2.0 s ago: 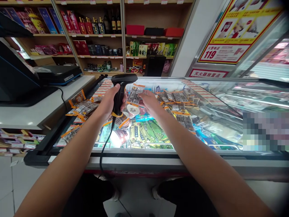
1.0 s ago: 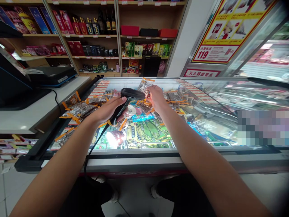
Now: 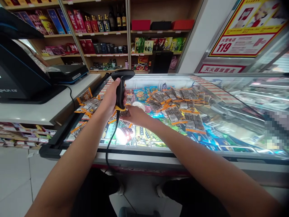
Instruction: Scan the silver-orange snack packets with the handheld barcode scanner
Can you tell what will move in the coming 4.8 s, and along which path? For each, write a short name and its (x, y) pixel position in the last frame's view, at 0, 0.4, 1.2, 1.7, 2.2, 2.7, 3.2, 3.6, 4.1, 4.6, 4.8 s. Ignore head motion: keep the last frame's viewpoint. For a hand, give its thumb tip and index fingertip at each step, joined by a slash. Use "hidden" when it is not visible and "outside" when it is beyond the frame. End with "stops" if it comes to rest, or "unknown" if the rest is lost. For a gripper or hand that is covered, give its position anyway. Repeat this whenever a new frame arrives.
black handheld barcode scanner: (121, 85) (124, 87) (123, 87) (120, 85) (122, 85) (137, 95) (137, 95) (114, 82) (118, 84) (137, 97) (138, 99)
silver-orange snack packet: (125, 115) (144, 93) (156, 99) (157, 98) (157, 98) hidden hidden hidden hidden hidden hidden
silver-orange snack packet: hidden hidden hidden hidden (135, 100) (154, 82) (154, 83) (163, 98) (163, 98) hidden hidden
silver-orange snack packet: hidden hidden hidden hidden hidden hidden hidden (126, 112) (128, 111) (155, 92) (155, 93)
left hand: (121, 74)/(125, 86) (125, 76)/(127, 89) (123, 75)/(127, 88) (120, 73)/(124, 86) (121, 75)/(125, 87) (140, 92)/(136, 101) (140, 91)/(135, 101) (112, 69)/(119, 83) (117, 72)/(122, 85) (139, 94)/(133, 105) (141, 98)/(134, 108)
right hand: (120, 118)/(123, 112) (143, 91)/(148, 95) (156, 93)/(159, 82) (127, 107)/(127, 102) (136, 104)/(139, 98) (152, 85)/(155, 84) (154, 86)/(155, 81) (140, 100)/(138, 95) (128, 108)/(130, 99) (156, 85)/(154, 82) (157, 86)/(155, 82)

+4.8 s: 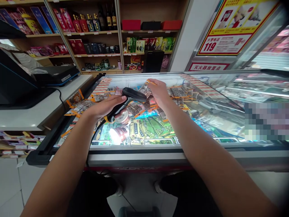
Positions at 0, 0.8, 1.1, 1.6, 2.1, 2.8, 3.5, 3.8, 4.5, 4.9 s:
black handheld barcode scanner: (128, 99) (127, 99) (127, 99) (97, 74) (96, 76) (100, 79) (122, 91) (123, 93) (108, 76) (48, 98)
silver-orange snack packet: (146, 92) (146, 91) (146, 90) (144, 99) (142, 108) hidden hidden hidden hidden hidden
silver-orange snack packet: hidden hidden hidden hidden hidden (122, 100) (140, 93) (141, 91) hidden hidden
left hand: (130, 97)/(124, 108) (128, 98)/(122, 108) (127, 98)/(122, 108) (91, 68)/(102, 80) (89, 67)/(101, 81) (95, 70)/(105, 79) (123, 90)/(121, 98) (125, 92)/(122, 100) (107, 67)/(113, 78) (39, 90)/(56, 95)
right hand: (147, 85)/(145, 81) (148, 83)/(147, 80) (148, 82)/(147, 79) (129, 100)/(128, 92) (111, 113)/(113, 111) (124, 106)/(123, 94) (143, 89)/(139, 77) (143, 89)/(140, 82) (138, 95)/(138, 85) (106, 109)/(105, 102)

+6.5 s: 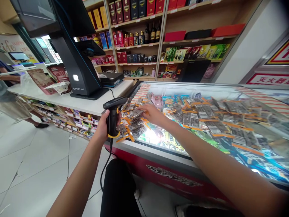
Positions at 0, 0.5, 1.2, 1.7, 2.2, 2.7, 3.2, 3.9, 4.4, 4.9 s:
black handheld barcode scanner: (113, 113) (159, 120) (167, 120) (165, 120) (160, 117) (157, 93) (161, 96) (173, 111) (178, 113) (162, 97)
silver-orange snack packet: (135, 114) (180, 108) (186, 113) (187, 115) (197, 103) hidden hidden hidden hidden hidden
silver-orange snack packet: hidden hidden hidden hidden hidden (165, 117) (172, 111) (201, 104) (202, 104) (222, 103)
left hand: (110, 109)/(120, 112) (158, 115)/(161, 127) (168, 115)/(167, 126) (167, 116)/(167, 124) (161, 113)/(162, 121) (157, 86)/(160, 97) (161, 92)/(165, 99) (174, 110)/(167, 118) (180, 113)/(170, 121) (164, 93)/(164, 101)
right hand: (143, 113)/(136, 110) (186, 104)/(176, 102) (191, 109)/(181, 109) (192, 110)/(181, 108) (206, 100)/(200, 97) (185, 106)/(179, 103) (168, 118)/(165, 107) (194, 94)/(192, 90) (198, 92)/(194, 91) (227, 95)/(229, 93)

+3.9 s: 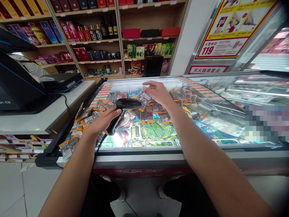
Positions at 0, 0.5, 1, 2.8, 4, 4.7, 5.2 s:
black handheld barcode scanner: (123, 110) (126, 112) (106, 98) (121, 105) (91, 95) (106, 100) (99, 97)
silver-orange snack packet: (144, 99) (146, 98) (165, 94) hidden hidden hidden hidden
silver-orange snack packet: hidden hidden hidden hidden hidden (126, 91) (144, 91)
left hand: (122, 110)/(120, 118) (126, 112)/(122, 121) (104, 94)/(111, 101) (123, 106)/(120, 113) (85, 92)/(97, 100) (105, 94)/(110, 105) (95, 92)/(102, 101)
right hand: (143, 89)/(142, 85) (145, 87)/(144, 86) (169, 86)/(171, 84) (139, 85)/(143, 92) unknown

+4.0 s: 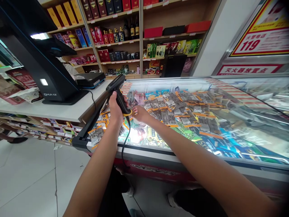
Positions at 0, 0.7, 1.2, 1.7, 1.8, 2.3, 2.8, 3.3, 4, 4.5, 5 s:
black handheld barcode scanner: (118, 93) (131, 98) (125, 95) (112, 90) (98, 91) (86, 126) (109, 113) (139, 98) (139, 103) (138, 103) (130, 96)
silver-orange snack packet: hidden (147, 90) (165, 92) hidden hidden hidden hidden hidden hidden hidden hidden
silver-orange snack packet: hidden hidden hidden hidden hidden (116, 115) (140, 109) (161, 90) (162, 90) (163, 90) (174, 91)
left hand: (115, 89)/(122, 97) (130, 92)/(133, 102) (122, 90)/(126, 99) (100, 83)/(118, 90) (87, 84)/(105, 91) (81, 122)/(92, 124) (105, 109)/(113, 115) (138, 93)/(140, 105) (138, 98)/(140, 111) (136, 97)/(142, 108) (127, 89)/(134, 100)

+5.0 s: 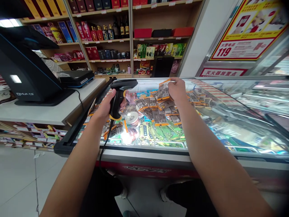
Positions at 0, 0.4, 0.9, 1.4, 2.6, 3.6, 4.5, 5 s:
black handheld barcode scanner: (120, 95) (106, 88) (108, 89) (131, 105) (102, 86) (120, 96) (109, 89) (112, 91)
silver-orange snack packet: (116, 130) (116, 130) (137, 109) (153, 92) (148, 132) stops
left hand: (116, 87)/(124, 99) (97, 76)/(112, 90) (101, 78)/(116, 91) (130, 105)/(129, 111) (93, 79)/(109, 88) (120, 91)/(121, 102) (103, 81)/(114, 91) (109, 83)/(116, 96)
right hand: (168, 84)/(167, 81) (150, 89)/(149, 83) unknown

